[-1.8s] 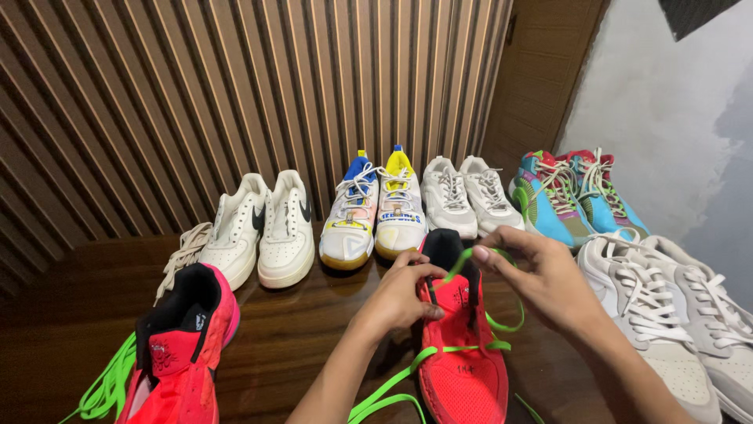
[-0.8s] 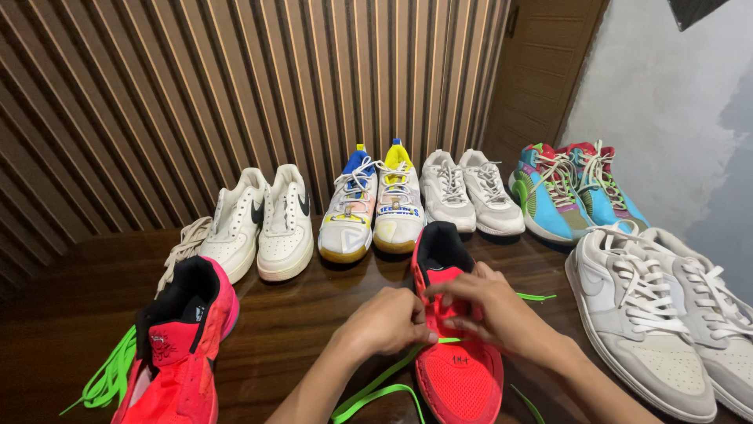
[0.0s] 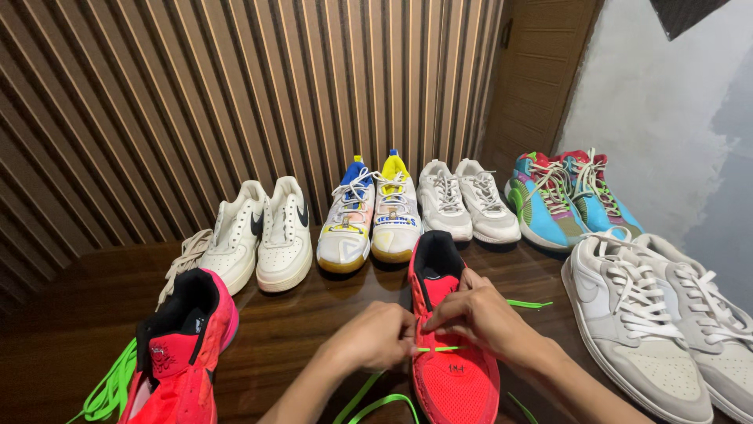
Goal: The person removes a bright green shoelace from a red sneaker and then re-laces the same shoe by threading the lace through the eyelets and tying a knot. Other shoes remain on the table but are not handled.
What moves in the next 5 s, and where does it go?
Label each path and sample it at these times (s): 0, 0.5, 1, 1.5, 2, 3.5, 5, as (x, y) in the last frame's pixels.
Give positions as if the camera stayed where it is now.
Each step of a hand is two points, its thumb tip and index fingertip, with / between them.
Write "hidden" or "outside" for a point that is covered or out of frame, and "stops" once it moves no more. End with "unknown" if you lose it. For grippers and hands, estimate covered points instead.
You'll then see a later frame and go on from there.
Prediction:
bright green shoelace: (376, 376) (338, 334) (391, 361) (384, 369) (375, 364) (366, 403) (317, 353)
left hand: (409, 346)/(402, 346) (316, 331)/(313, 326) (419, 360)/(401, 345) (427, 356)/(409, 347) (419, 353)/(409, 345) (433, 349)/(409, 349) (309, 335)/(298, 333)

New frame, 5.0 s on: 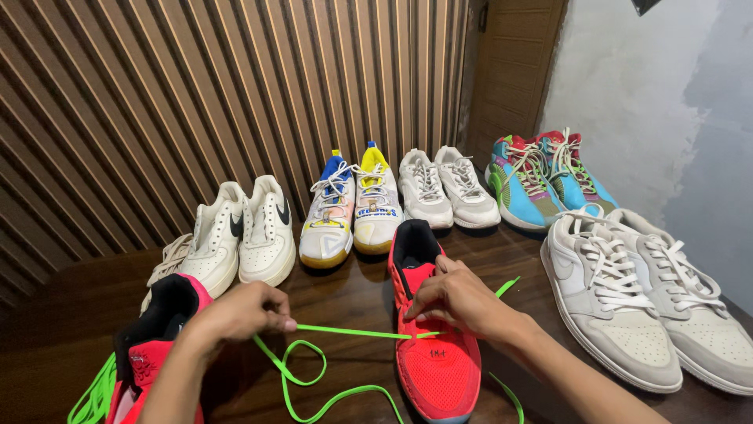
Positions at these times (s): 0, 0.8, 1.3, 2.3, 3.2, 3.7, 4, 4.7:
bright green shoelace: (301, 345) (297, 339) (293, 340) (346, 353) (330, 340) (295, 339) (295, 338) (330, 360)
left hand: (293, 329)/(282, 327) (411, 331)/(396, 327) (410, 338)/(393, 332) (394, 339)/(377, 333) (343, 327)/(337, 306) (408, 328)/(394, 326) (404, 336)/(396, 330) (397, 340)/(389, 330)

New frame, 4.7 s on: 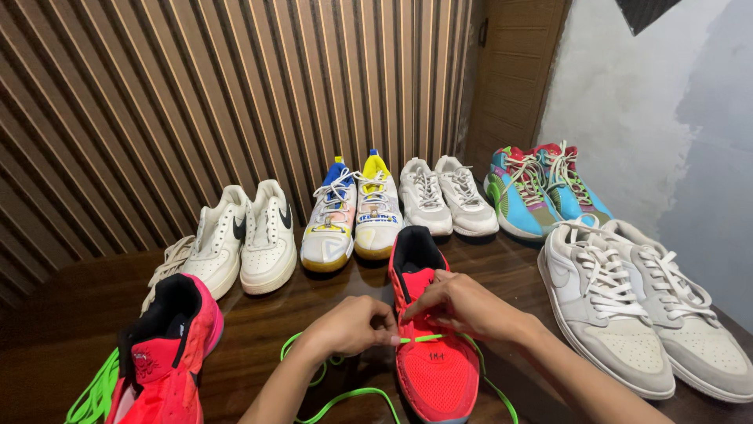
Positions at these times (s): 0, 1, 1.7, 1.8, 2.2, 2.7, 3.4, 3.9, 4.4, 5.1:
bright green shoelace: (329, 363) (334, 364) (331, 367) (296, 344) (300, 344) (334, 365) (302, 344) (301, 343) (331, 367) (326, 354)
left hand: (395, 344)/(388, 335) (383, 344)/(374, 338) (387, 343)/(385, 329) (402, 341)/(391, 338) (406, 344)/(392, 342) (391, 343)/(378, 339) (411, 342)/(396, 337) (409, 343)/(391, 338) (393, 346)/(381, 339) (336, 313)/(326, 315)
right hand: (429, 329)/(407, 319) (437, 324)/(407, 318) (435, 324)/(406, 316) (433, 323)/(404, 314) (432, 330)/(404, 319) (436, 326)/(405, 318) (453, 328)/(472, 308) (455, 338)/(475, 329) stops

